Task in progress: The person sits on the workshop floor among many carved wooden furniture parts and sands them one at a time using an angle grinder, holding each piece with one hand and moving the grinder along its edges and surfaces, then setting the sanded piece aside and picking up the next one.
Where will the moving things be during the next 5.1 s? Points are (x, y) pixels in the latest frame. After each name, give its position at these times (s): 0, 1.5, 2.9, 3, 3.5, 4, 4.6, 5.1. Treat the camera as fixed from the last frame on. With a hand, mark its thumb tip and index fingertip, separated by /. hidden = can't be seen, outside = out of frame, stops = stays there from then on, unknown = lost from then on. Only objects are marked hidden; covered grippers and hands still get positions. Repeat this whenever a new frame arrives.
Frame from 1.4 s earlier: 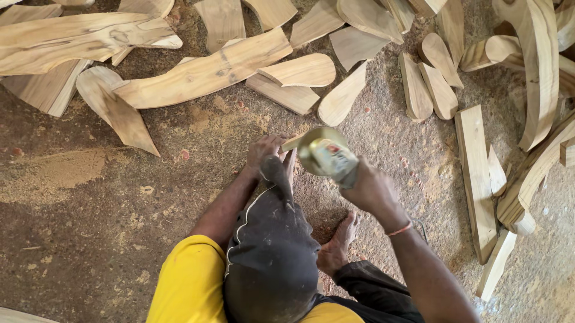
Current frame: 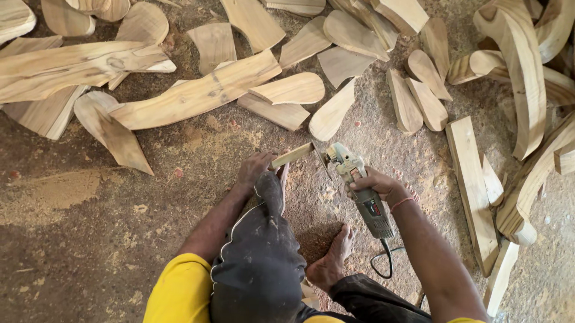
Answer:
angle grinder: (358, 184) (355, 185) (336, 191) (331, 187) (327, 194) (351, 190) (333, 197) (337, 183)
small teardrop-shaped wooden piece: (292, 155) (290, 155) (283, 139) (277, 138) (273, 137) (285, 141) (280, 142) (277, 140)
left hand: (279, 160)/(278, 155) (280, 163)/(277, 157) (282, 148)/(281, 136) (279, 147)/(280, 136) (272, 142)/(274, 131) (281, 151)/(281, 140) stops
right hand: (348, 184)/(343, 172) (345, 186)/(345, 176) (323, 205)/(334, 187) (320, 201)/(332, 180) (318, 197)/(321, 183) (336, 204)/(347, 179) (321, 202)/(326, 189) (325, 198)/(335, 179)

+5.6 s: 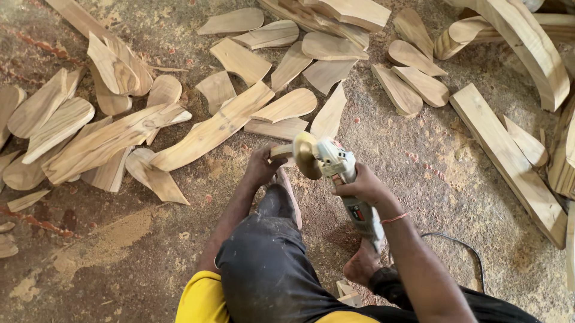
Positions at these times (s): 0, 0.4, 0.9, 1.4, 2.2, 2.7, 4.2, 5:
angle grinder: (344, 178) (340, 185) (387, 184) (374, 179) (364, 188) (347, 179) (379, 198) (358, 189)
small teardrop-shaped wooden piece: (282, 151) (283, 152) (301, 160) (307, 165) (303, 167) (294, 171) (313, 165) (309, 171)
left hand: (285, 160)/(284, 150) (283, 159)/(283, 149) (295, 166)/(291, 156) (299, 173)/(298, 164) (299, 175)/(299, 166) (298, 175)/(299, 165) (299, 175)/(298, 167) (302, 176)/(302, 169)
right hand: (336, 192)/(340, 172) (329, 193)/(332, 183) (375, 192)/(377, 181) (364, 195)/(376, 179) (353, 198)/(360, 187) (343, 198)/(354, 176) (367, 204)/(376, 196) (350, 205)/(355, 189)

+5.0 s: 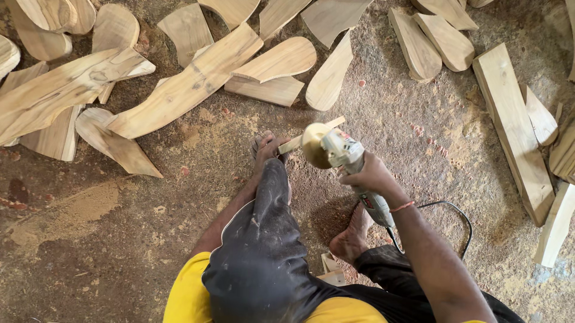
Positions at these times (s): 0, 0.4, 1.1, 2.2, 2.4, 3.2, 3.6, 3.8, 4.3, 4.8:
angle grinder: (352, 163) (360, 164) (365, 160) (373, 152) (377, 152) (373, 149) (387, 137) (383, 153) (350, 160) (381, 146)
left hand: (292, 145)/(292, 137) (291, 146)/(290, 137) (289, 147)/(289, 139) (285, 140)/(283, 131) (284, 137)/(280, 129) (283, 138)/(278, 129) (284, 138)/(277, 129) (284, 136)/(277, 127) (285, 139)/(278, 130) (287, 139)/(280, 129)
right hand: (342, 181)/(350, 161) (349, 179)/(360, 161) (352, 174)/(360, 160) (359, 165)/(373, 149) (363, 165)/(371, 155) (359, 163)/(370, 148) (373, 153)/(391, 140) (366, 164)/(377, 149) (341, 179)/(348, 158) (367, 162)/(379, 146)

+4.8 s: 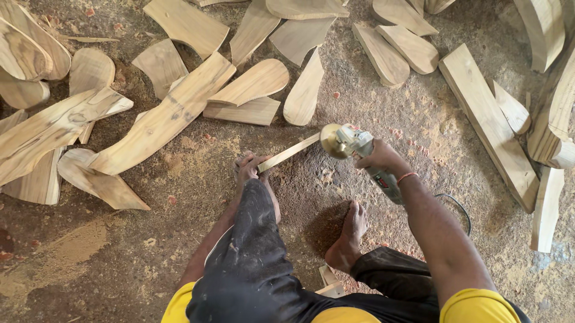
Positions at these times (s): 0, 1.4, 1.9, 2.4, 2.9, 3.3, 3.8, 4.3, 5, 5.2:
angle grinder: (364, 151) hidden hidden hidden (492, 147) (506, 157) (509, 152) (402, 178) (358, 176) (356, 172)
small teardrop-shaped wooden piece: (290, 152) (177, 190) outside outside hidden hidden hidden hidden hidden hidden
long curved wooden plank: (167, 118) (167, 118) (167, 118) (167, 118) (167, 118) (163, 112) (230, 143) (287, 166) (286, 172) (285, 171)
left hand: (272, 155)/(264, 146) (160, 207)/(159, 198) outside (194, 277)/(195, 272) (196, 163)/(181, 152) (188, 136)/(149, 109) (216, 177)/(204, 173) (258, 183)/(261, 167) (249, 185)/(259, 175) (248, 186)/(258, 176)

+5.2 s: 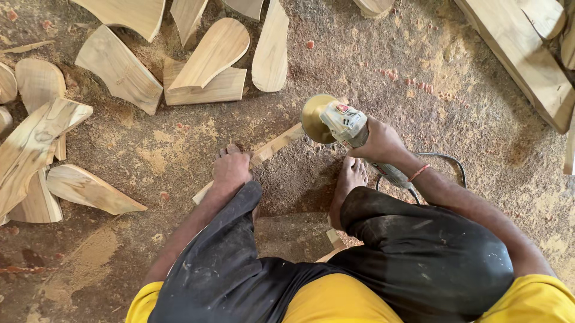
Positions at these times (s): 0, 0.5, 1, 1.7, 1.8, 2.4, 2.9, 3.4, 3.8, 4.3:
angle grinder: (353, 131) (368, 122) (358, 121) (367, 123) (353, 130) (386, 103) (401, 121) (415, 107) (412, 111) (388, 124)
long curved wooden plank: (271, 148) (273, 146) (274, 144) (272, 144) (271, 146) (275, 142) (257, 129) (234, 106) (239, 108) (280, 128)
left hand: (241, 168)/(251, 155) (243, 168)/(253, 154) (245, 169)/(252, 153) (244, 166)/(250, 152) (244, 166)/(251, 152) (247, 163)/(249, 153) (244, 152)/(235, 151) (271, 128)/(270, 118) (194, 113)/(198, 78) (264, 169)/(256, 151)
right hand: (352, 154)/(363, 127) (364, 148)/(378, 122) (358, 147)/(370, 122) (363, 146)/(375, 121) (353, 152)/(363, 127) (382, 131)/(399, 107) (385, 130)/(395, 122) (400, 114)/(409, 103) (397, 119)/(404, 107) (376, 142)/(387, 121)

